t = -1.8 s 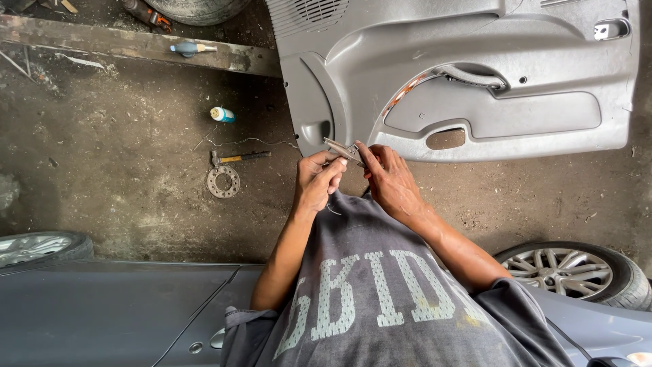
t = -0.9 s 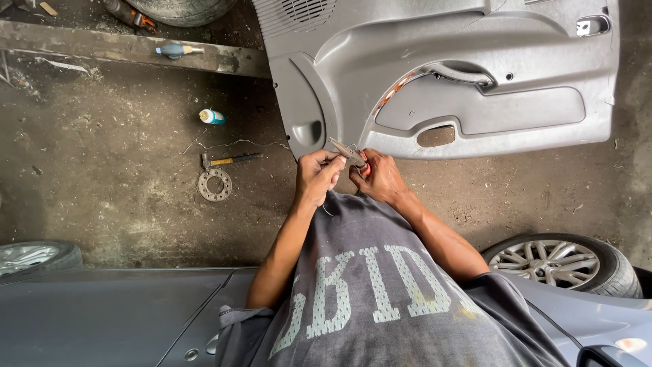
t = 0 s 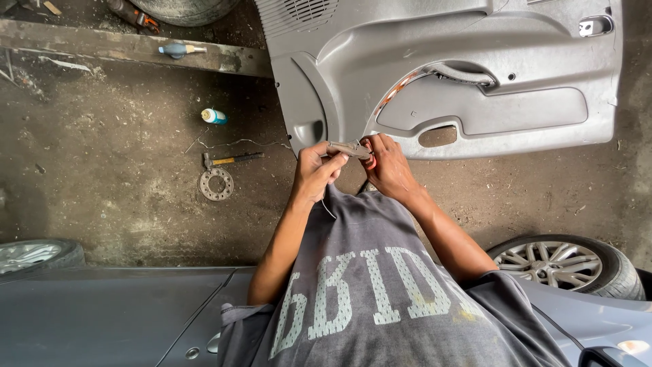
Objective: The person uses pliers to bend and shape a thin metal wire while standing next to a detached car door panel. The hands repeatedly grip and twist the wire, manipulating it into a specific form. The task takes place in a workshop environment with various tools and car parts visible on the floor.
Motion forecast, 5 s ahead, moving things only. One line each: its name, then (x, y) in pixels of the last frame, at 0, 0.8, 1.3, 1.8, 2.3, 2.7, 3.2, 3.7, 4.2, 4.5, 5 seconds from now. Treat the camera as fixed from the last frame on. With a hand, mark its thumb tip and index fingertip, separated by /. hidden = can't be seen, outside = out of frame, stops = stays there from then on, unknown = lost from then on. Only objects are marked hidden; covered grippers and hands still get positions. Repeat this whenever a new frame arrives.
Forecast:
orange-handled needle-nose pliers: (363, 154) (366, 160) (366, 163) (369, 164) (368, 167) (368, 165) (370, 166) (369, 168) (362, 163) (362, 155) (367, 158)
short thin metal wire: (335, 169) (341, 171) (345, 172) (346, 174) (345, 174) (345, 174) (349, 173) (349, 174) (340, 160) (336, 146) (345, 146)
left hand: (345, 157)/(349, 150) (348, 164)/(349, 162) (351, 168)/(349, 168) (353, 171)/(352, 170) (350, 173)/(349, 173) (350, 172)/(351, 172) (355, 171)/(347, 177) (355, 171)/(347, 177) (345, 157)/(351, 147) (338, 142)/(346, 138) (347, 143)/(354, 140)
right hand: (363, 155)/(366, 145) (373, 165)/(369, 133) (359, 165)/(370, 154) (373, 166)/(365, 143) (374, 169)/(367, 131) (371, 169)/(363, 132) (362, 167)/(370, 154) (358, 173)/(373, 162) (359, 170)/(370, 160) (353, 179)/(363, 144) (366, 171)/(373, 164)

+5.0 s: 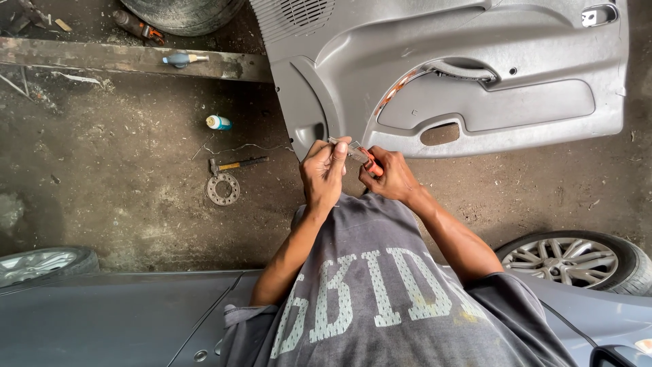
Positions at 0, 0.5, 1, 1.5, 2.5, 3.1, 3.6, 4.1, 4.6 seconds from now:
orange-handled needle-nose pliers: (365, 158) (360, 157) (357, 161) (361, 162) (406, 151) (358, 163) (356, 169) stops
short thin metal wire: (341, 147) (328, 144) (327, 137) (334, 145) (322, 153) (335, 148) (330, 156) stops
left hand: (342, 144)/(350, 141) (329, 146)/(332, 142) (323, 151)/(322, 138) (330, 157)/(331, 146) (321, 158)/(322, 153) (334, 156)/(335, 150) (329, 163)/(331, 154) (326, 163)/(326, 156) (333, 163)/(333, 157)
right hand: (363, 171)/(371, 164) (357, 170)/(354, 144) (354, 180)/(353, 157) (360, 179)/(357, 170) (399, 159)/(402, 160) (357, 182)/(353, 166) (355, 187)/(350, 158) stops

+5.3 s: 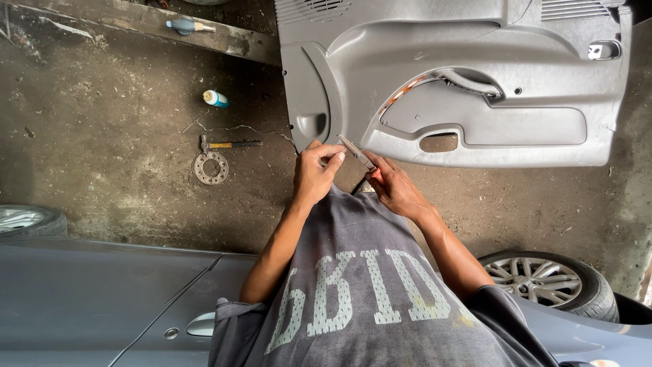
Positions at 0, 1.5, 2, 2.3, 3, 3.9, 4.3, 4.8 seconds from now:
orange-handled needle-nose pliers: (368, 164) (371, 167) (368, 163) (368, 161) (368, 161) (363, 148) (361, 144) (361, 154)
short thin metal wire: (342, 147) (343, 146) (344, 146) (344, 146) (343, 147) (341, 138) (340, 136) (330, 134)
left hand: (342, 154)/(343, 147) (342, 152)/(345, 145) (344, 154)/(347, 148) (346, 153)/(348, 148) (343, 156)/(347, 150) (341, 146)/(337, 129) (338, 142)/(335, 126) (325, 142)/(326, 140)
right hand: (367, 180)/(363, 149) (374, 184)/(369, 153) (368, 181)/(365, 151) (368, 180)/(365, 150) (368, 182)/(365, 149) (371, 164)/(368, 136) (369, 159)/(369, 130) (368, 171)/(365, 140)

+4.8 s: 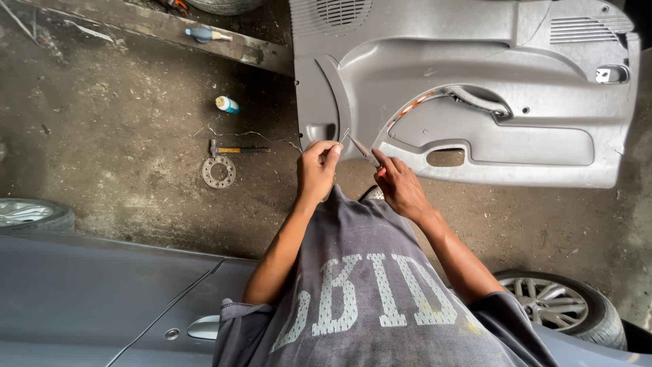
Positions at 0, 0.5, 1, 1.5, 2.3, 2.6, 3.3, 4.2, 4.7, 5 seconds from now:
orange-handled needle-nose pliers: (372, 160) (368, 163) (374, 166) (375, 173) (377, 187) (375, 188) (381, 187) (369, 165) (369, 160) (367, 158)
short thin metal wire: (342, 140) (344, 147) (350, 150) (356, 156) (357, 173) (357, 175) (336, 171) (346, 168) (346, 169) (348, 162)
left hand: (338, 147)/(339, 146) (339, 151)/(348, 152) (345, 155)/(349, 157) (356, 160)/(358, 149) (360, 182)/(362, 168) (358, 183)/(359, 175) (336, 172)/(340, 173) (351, 166)/(356, 163) (350, 164)/(354, 158) (350, 163)/(353, 155)
right hand: (378, 177)/(376, 147) (371, 183)/(370, 150) (372, 185)/(368, 161) (370, 186)/(369, 174) (374, 202)/(369, 199) (375, 206)/(368, 202) (385, 202)/(375, 180) (384, 181)/(369, 151) (380, 179)/(371, 145) (381, 179)/(370, 143)

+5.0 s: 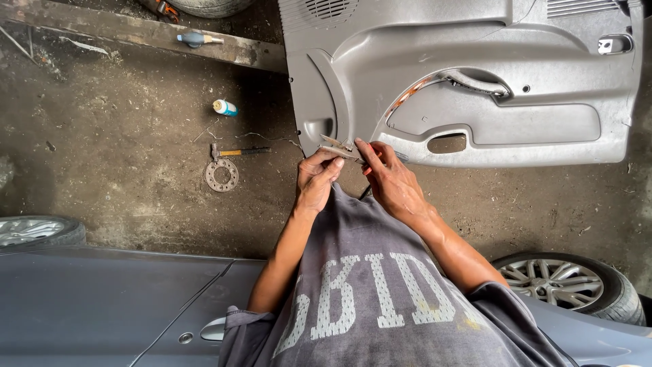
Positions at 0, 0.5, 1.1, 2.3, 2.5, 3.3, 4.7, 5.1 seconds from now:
orange-handled needle-nose pliers: (357, 157) (354, 155) (356, 157) (360, 162) (359, 162) (361, 164) (367, 184) (393, 152)
short thin metal wire: (338, 162) (344, 153) (345, 153) (340, 154) (340, 153) (327, 134) (337, 160) (335, 148)
left hand: (340, 163)/(342, 154) (342, 161)/(341, 155) (342, 160)/(341, 154) (339, 158)/(341, 156) (338, 159)/(341, 157) (322, 143)/(324, 141) (336, 165)/(337, 165) (332, 149)/(331, 151)
right hand: (372, 176)/(358, 142) (365, 174)/(360, 140) (362, 170)/(369, 140) (369, 182)/(370, 164) (369, 184)/(370, 170) (362, 187)/(358, 163) (368, 200)/(358, 192) (393, 170)/(392, 161)

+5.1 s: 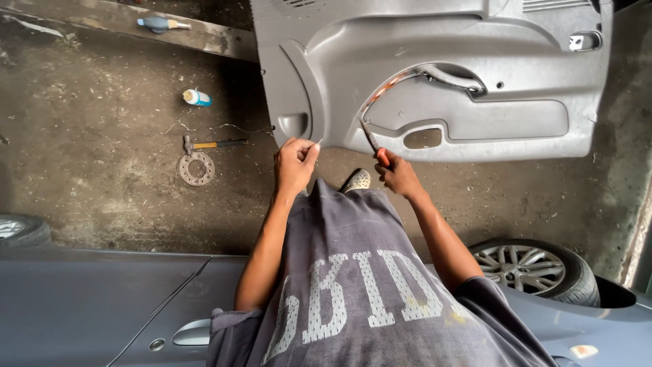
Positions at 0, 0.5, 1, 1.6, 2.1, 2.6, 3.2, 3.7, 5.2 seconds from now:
orange-handled needle-nose pliers: (376, 148) (387, 152) (338, 163) (340, 166) (342, 167) (342, 167) (342, 162) (333, 151) (334, 150)
right hand: (376, 166)/(375, 157) (383, 159)/(382, 156) (343, 188)/(334, 174) (344, 190)/(340, 156) (347, 192)/(343, 155) (345, 193)/(341, 154) (348, 183)/(341, 148) (345, 165)/(338, 141) (343, 165)/(342, 140)

